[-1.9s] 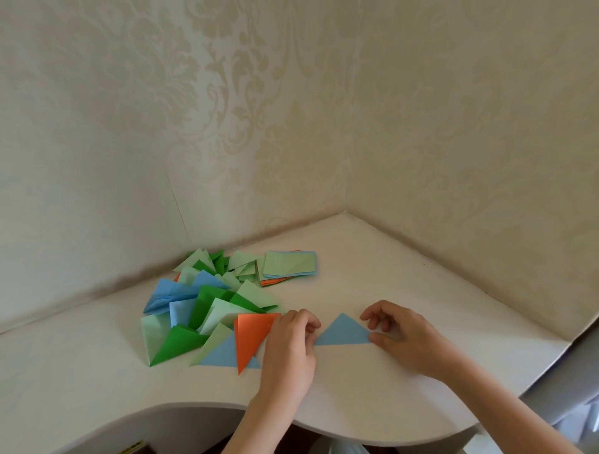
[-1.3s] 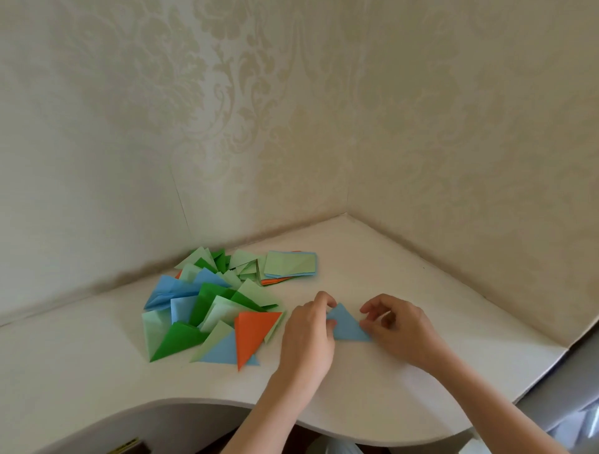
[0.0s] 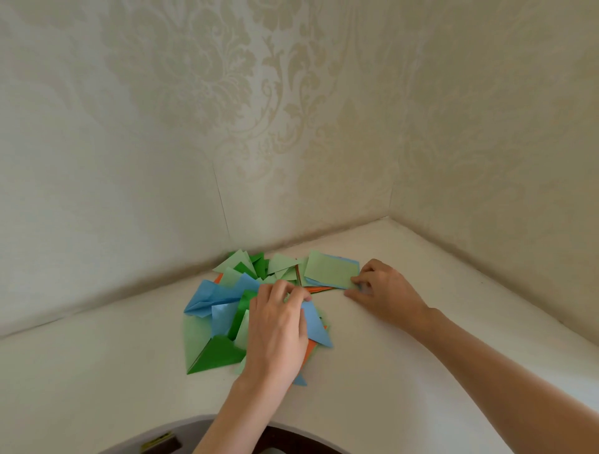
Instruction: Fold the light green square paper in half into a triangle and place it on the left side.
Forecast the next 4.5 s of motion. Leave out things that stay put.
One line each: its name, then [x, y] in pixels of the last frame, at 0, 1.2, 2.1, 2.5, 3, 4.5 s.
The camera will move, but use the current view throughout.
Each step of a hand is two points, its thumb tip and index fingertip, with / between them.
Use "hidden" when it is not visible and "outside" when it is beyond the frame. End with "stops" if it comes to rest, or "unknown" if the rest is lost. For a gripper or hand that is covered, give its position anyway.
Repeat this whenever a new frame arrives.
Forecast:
blue origami paper: [315, 326] [330, 338] stops
light green origami paper: [331, 271] [391, 304] [422, 339] [415, 338] [411, 335] [402, 340]
blue origami paper: [344, 259] [384, 289] [388, 309] stops
left hand: [296, 317]/[306, 302] [361, 316]/[366, 312] [412, 355]/[407, 347] [411, 354]/[402, 339] [386, 354]/[399, 342] [397, 346]/[386, 325]
right hand: [347, 289]/[351, 279] [406, 307]/[411, 304] [433, 367]/[420, 345] [421, 363]/[421, 347] [402, 352]/[408, 342] [404, 360]/[411, 340]

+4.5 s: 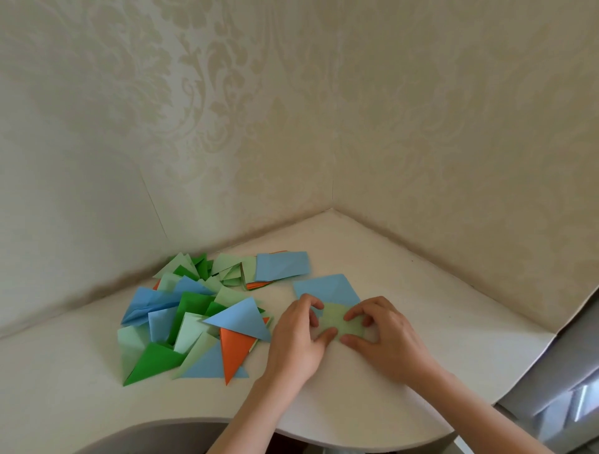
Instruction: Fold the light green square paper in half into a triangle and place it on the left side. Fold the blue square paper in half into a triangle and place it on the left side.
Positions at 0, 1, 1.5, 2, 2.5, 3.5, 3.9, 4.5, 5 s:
light green origami paper: [337, 320] [339, 333] [324, 329] [327, 334] [334, 334] [260, 304] [232, 292] stops
blue origami paper: [326, 290] [326, 290] [326, 290] [326, 290] [326, 290] [322, 304] [336, 301] [338, 306] [338, 306]
left hand: [335, 327]/[324, 309] [332, 341]/[335, 338] [329, 333]/[312, 338] [311, 333]/[308, 326] [333, 326]/[321, 311] [237, 289]/[247, 269] [326, 322]/[329, 305] [332, 317]/[329, 310] [315, 319]/[329, 310]
right hand: [341, 338]/[347, 319] [343, 338]/[344, 326] [335, 327]/[351, 337] [347, 334]/[351, 323] [348, 332]/[351, 328] [309, 321]/[318, 285] [331, 325]/[333, 324] [331, 325]/[334, 301] [328, 324]/[335, 317]

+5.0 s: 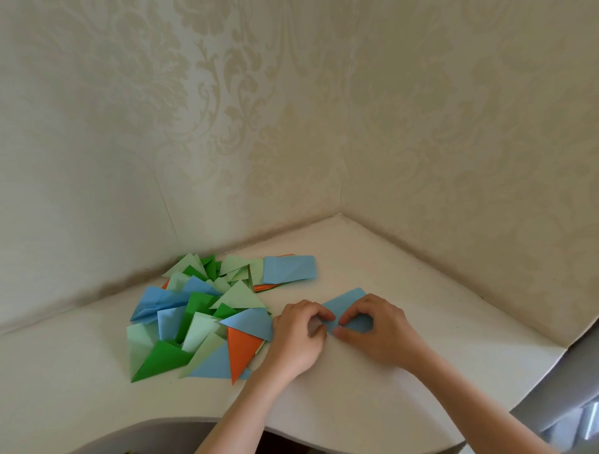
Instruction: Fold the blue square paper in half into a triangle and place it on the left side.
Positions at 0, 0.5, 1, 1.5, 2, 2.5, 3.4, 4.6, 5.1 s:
blue origami paper: [344, 312] [336, 312] [337, 315] [338, 315] [346, 321] [342, 324] [333, 322] [263, 287] [242, 294]
left hand: [321, 324]/[335, 316] [325, 335]/[334, 336] [335, 320]/[329, 310] [323, 322]/[325, 312] [317, 318]/[330, 317] [328, 332]/[334, 328] [312, 322]/[315, 314] [247, 265]/[256, 260] [242, 262]/[249, 249]
right hand: [334, 329]/[341, 323] [348, 337]/[351, 328] [342, 327]/[352, 334] [343, 329]/[345, 313] [373, 321]/[356, 314] [350, 331]/[351, 319] [353, 320]/[364, 313] [347, 306]/[353, 312] [326, 301]/[331, 293]

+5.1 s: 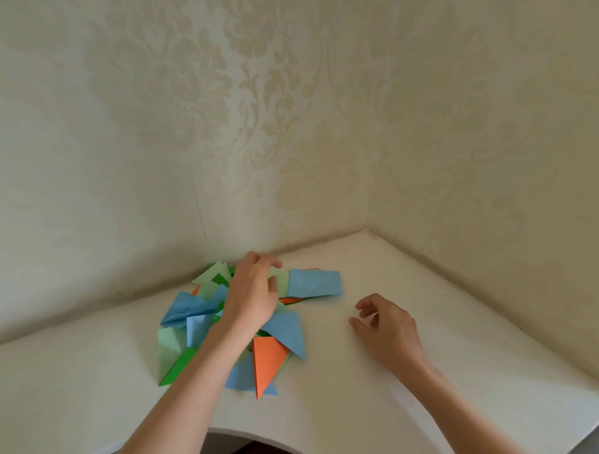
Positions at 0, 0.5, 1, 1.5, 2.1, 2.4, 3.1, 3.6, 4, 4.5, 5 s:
blue origami paper: [269, 306] [249, 311] stops
stack of colored paper squares: [287, 292] [307, 284] [335, 295] [366, 296] [387, 296] [377, 297] stops
blue origami paper: [314, 283] [314, 283] [340, 287] [391, 295] [412, 291] [413, 292] [394, 331] [392, 334] [389, 336] [381, 332] [373, 334]
left hand: [269, 274]/[277, 261] [303, 305]/[304, 257] [320, 306]/[330, 266] [357, 306]/[338, 270] [380, 312]/[375, 288] [390, 346]/[384, 318] [375, 359]/[381, 340] [381, 344]/[380, 342] [372, 348]/[379, 341] [354, 355]/[374, 340] [363, 349]/[370, 341]
right hand: [352, 319]/[357, 311] [324, 296]/[332, 276] [346, 303]/[356, 278] [393, 314]/[404, 289] [391, 313]/[397, 300] [403, 313]/[400, 315] [386, 354]/[391, 355] [379, 361]/[388, 356] [388, 368]/[387, 352] [382, 352]/[384, 358] [380, 363]/[387, 362]

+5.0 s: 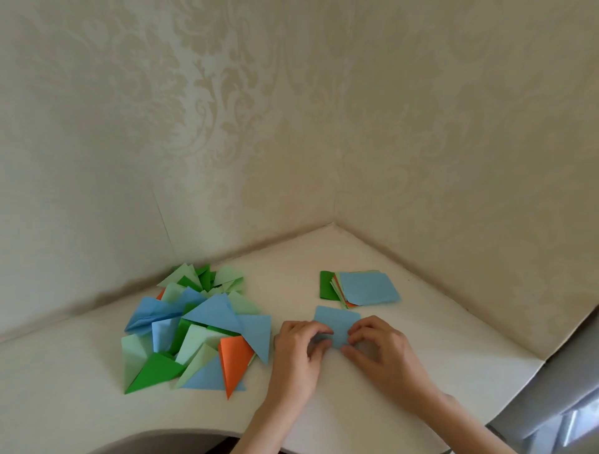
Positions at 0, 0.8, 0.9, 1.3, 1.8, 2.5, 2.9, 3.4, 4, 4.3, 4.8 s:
blue origami paper: [337, 325] [337, 328] [338, 328] [338, 333] [342, 336] [330, 335] [328, 339] [330, 340] [308, 297] [280, 277] [273, 279]
left hand: [328, 340]/[334, 332] [319, 336]/[321, 321] [313, 337]/[320, 324] [310, 343]/[324, 336] [336, 364]/[337, 361] [329, 346]/[313, 348] [312, 341]/[308, 337] [320, 340]/[315, 331] [292, 286]/[292, 278] [264, 264]/[265, 260] [320, 299]/[326, 288]
right hand: [342, 351]/[349, 350] [340, 345]/[348, 313] [345, 346]/[348, 313] [364, 336]/[348, 317] [356, 344]/[351, 326] [333, 331]/[347, 338] [339, 334]/[356, 327] [352, 339]/[357, 335] [361, 309]/[365, 301] [349, 302]/[354, 290] [358, 299]/[359, 300]

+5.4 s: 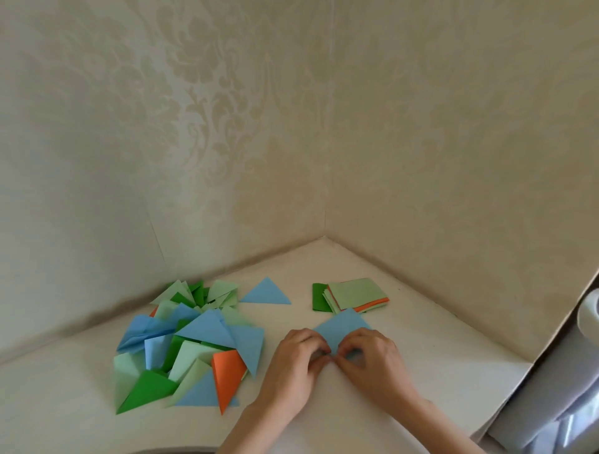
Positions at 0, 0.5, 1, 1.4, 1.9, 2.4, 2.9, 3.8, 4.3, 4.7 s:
blue origami paper: [341, 329] [338, 326] [337, 328] [336, 331] [323, 335] [324, 338] [324, 339] [333, 348] [319, 345] [319, 344]
left hand: [330, 353]/[332, 349] [328, 349]/[330, 347] [331, 347]/[330, 346] [308, 346]/[328, 338] [313, 352]/[317, 355] [326, 346]/[321, 335] [307, 351]/[311, 344] [320, 367]/[323, 370] [304, 353]/[296, 355] [315, 358]/[298, 358]
right hand: [335, 359]/[336, 361] [337, 355]/[336, 355] [330, 352]/[335, 344] [330, 355]/[334, 347] [333, 352]/[333, 343] [330, 351]/[337, 356] [334, 352]/[334, 331] [342, 358]/[341, 342] [331, 344]/[339, 352] [322, 342]/[340, 344]

